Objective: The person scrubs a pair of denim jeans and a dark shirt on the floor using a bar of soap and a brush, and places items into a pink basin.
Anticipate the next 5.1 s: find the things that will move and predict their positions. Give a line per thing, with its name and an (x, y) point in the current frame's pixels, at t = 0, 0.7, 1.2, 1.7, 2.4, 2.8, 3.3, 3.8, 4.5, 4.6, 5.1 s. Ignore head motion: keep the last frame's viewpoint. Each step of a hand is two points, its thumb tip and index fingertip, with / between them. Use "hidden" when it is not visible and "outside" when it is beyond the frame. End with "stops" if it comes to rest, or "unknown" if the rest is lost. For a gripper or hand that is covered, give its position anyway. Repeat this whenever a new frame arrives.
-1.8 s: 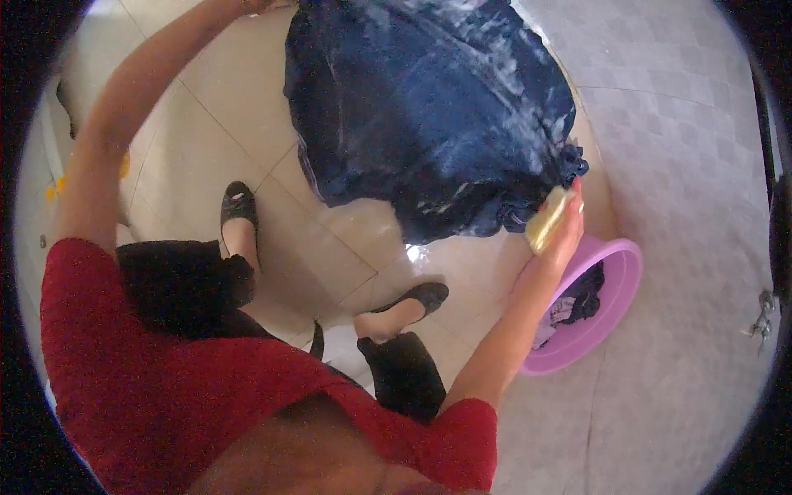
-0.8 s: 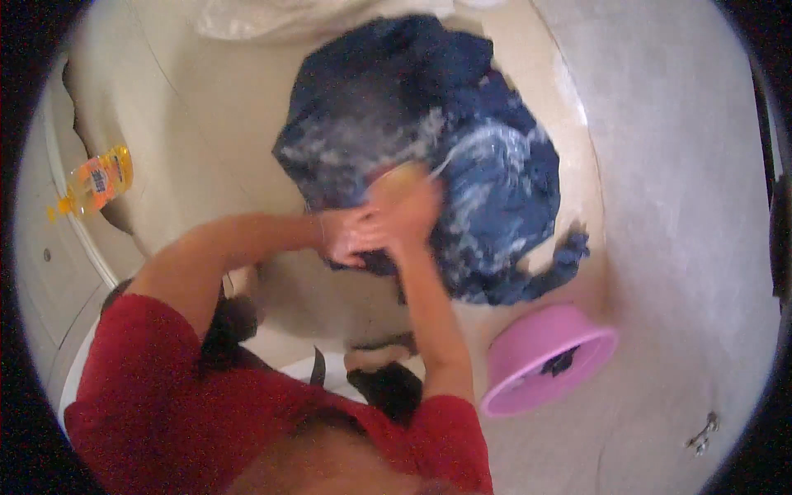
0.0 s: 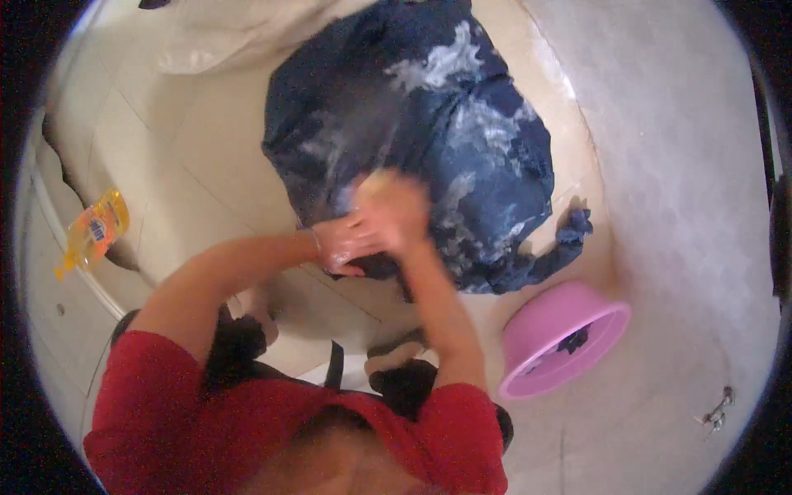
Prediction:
blue denim garment: (408, 142) (421, 155) (430, 178) (425, 176) (388, 172) (393, 174) (396, 170) (393, 144) (386, 142) (390, 138) (404, 154)
pale yellow scrub brush: (374, 188) (379, 202) (445, 252) (438, 254) (357, 260) (494, 240) (446, 73) (379, 226) (400, 168) (392, 203) (430, 41)
left hand: (360, 278)/(389, 242) (348, 264)/(377, 237) (551, 119)/(552, 102) (576, 121)/(566, 110) (368, 2)/outside (448, 254)/(469, 220) (420, 271)/(434, 244) (416, 279)/(427, 253) (420, 281)/(434, 252) (422, 284)/(438, 253) (425, 280)/(441, 248)
right hand: (415, 110)/(437, 99) (436, 142)/(450, 145) (447, 238)/(476, 227) (441, 241)/(464, 232) (354, 255)/(363, 230) (503, 224)/(511, 194) (431, 85)/(435, 69) (377, 203)/(385, 202) (381, 149)/(390, 140) (372, 145)/(376, 133) (410, 54)/(415, 41)

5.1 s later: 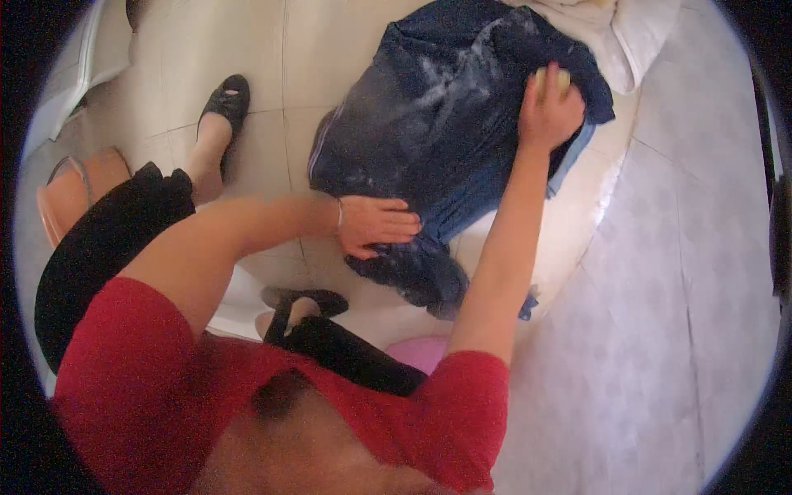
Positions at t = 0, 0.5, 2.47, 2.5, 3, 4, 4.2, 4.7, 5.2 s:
blue denim garment: (445, 136) (441, 127) (442, 154) (461, 166) (457, 165) (431, 186) stops
pale yellow scrub brush: (552, 82) (478, 57) (479, 218) (451, 203) (451, 182) (480, 264) (481, 275) (480, 260) (448, 305)
left hand: (375, 253)/(412, 236) (374, 249)/(410, 234) (353, 196)/(384, 196) (346, 194)/(379, 193) (330, 198)/(371, 197) (499, 88)/(501, 79) outside outside (565, 96)/(559, 100)
right hand: (530, 75)/(542, 72) (476, 24)/(494, 16) (465, 204)/(489, 203) (431, 188)/(454, 184) (423, 174)/(434, 170) (471, 253)/(502, 265) (450, 239)/(485, 249) (468, 248)/(503, 263) (448, 287)/(476, 307)

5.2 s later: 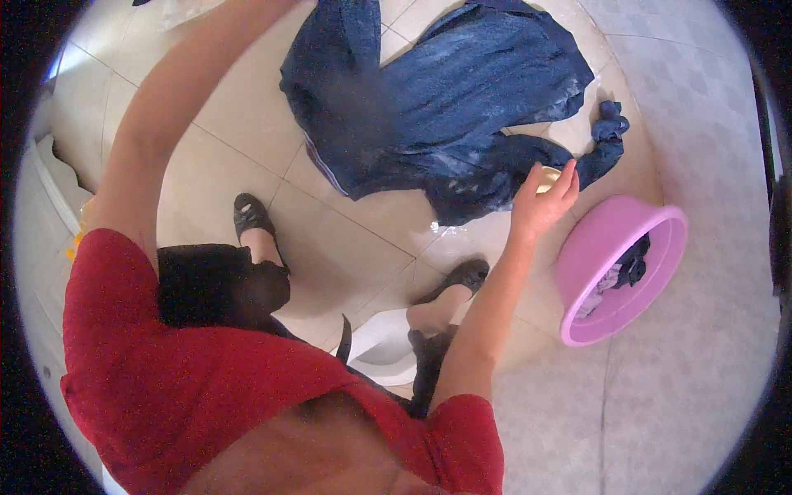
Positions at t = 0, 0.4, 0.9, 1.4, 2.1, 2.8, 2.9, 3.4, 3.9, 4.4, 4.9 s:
blue denim garment: (427, 111) (427, 111) (419, 95) (435, 104) (438, 112) (450, 105) (439, 101) (415, 104) (447, 101) (461, 93) (441, 107)
pale yellow scrub brush: (548, 179) (540, 188) (540, 188) (540, 188) (540, 188) (540, 188) (540, 188) (545, 183) (550, 178) (443, 137) (548, 45)
yellow-orange soap bar: hidden (461, 92) (470, 76) (494, 34) (507, 32) (555, 36) (560, 28) outside hidden hidden hidden
left hand: outside (459, 87)/(445, 65) (382, 173)/(407, 136) (367, 183)/(398, 151) (366, 185)/(396, 153) (369, 185)/(400, 153) (366, 187)/(398, 155) (382, 187)/(408, 153) (378, 181)/(407, 147) (371, 183)/(399, 151) (367, 192)/(396, 160)
right hand: (539, 167)/(577, 161) (502, 114)/(525, 109) (456, 94)/(492, 57) (489, 30)/(491, 25) (491, 35)/(489, 30) (543, 40)/(553, 37) (547, 24)/(565, 23) outside (546, 164)/(582, 161) (397, 112)/(411, 97) (510, 53)/(527, 52)

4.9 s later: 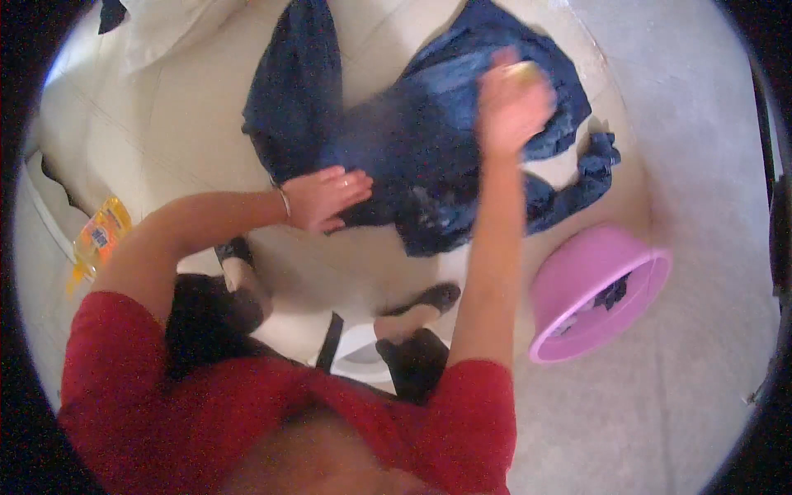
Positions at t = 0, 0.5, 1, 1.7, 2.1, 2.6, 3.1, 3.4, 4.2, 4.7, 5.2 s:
blue denim garment: (408, 136) (416, 141) (416, 125) (396, 130) (413, 124) (421, 118) (422, 156) (421, 182) (394, 140) (438, 145) (419, 185)
pale yellow scrub brush: (522, 74) (559, 87) (344, 148) (461, 87) (549, 109) (530, 225) stops
left hand: (339, 224)/(365, 191) (339, 221)/(365, 190) (336, 228)/(356, 196) (335, 221)/(360, 190) (338, 215)/(363, 186) (375, 171)/(383, 157) (268, 154)/(279, 133) (432, 192)/(439, 160) (428, 150)/(434, 165) (423, 146)/(421, 151) (456, 181)/(435, 179)
right hand: (483, 76)/(502, 73) (515, 73)/(540, 63) (384, 100)/(405, 110) (457, 81)/(482, 65) (534, 92)/(575, 88) (543, 64)/(567, 47) (588, 175)/(599, 164) (551, 195)/(555, 194) (416, 135)/(434, 153) (385, 162)/(398, 171) (502, 115)/(460, 119)

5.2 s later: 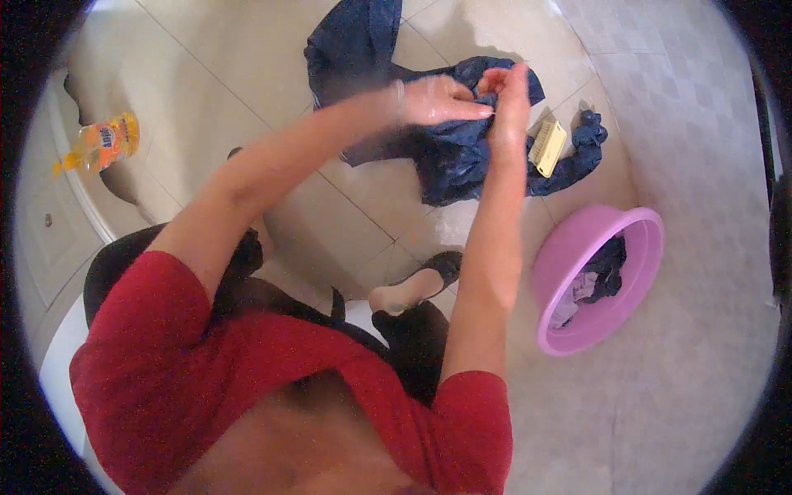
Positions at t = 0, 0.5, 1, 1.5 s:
blue denim garment: (439, 136) (414, 81) (422, 96) (456, 115)
left hand: (482, 105)/(460, 116) outside (386, 55)/(394, 56) (400, 81)/(414, 94)
right hand: (518, 64)/(484, 73) (490, 104)/(500, 89) (355, 98)/(358, 87) (407, 53)/(410, 75)

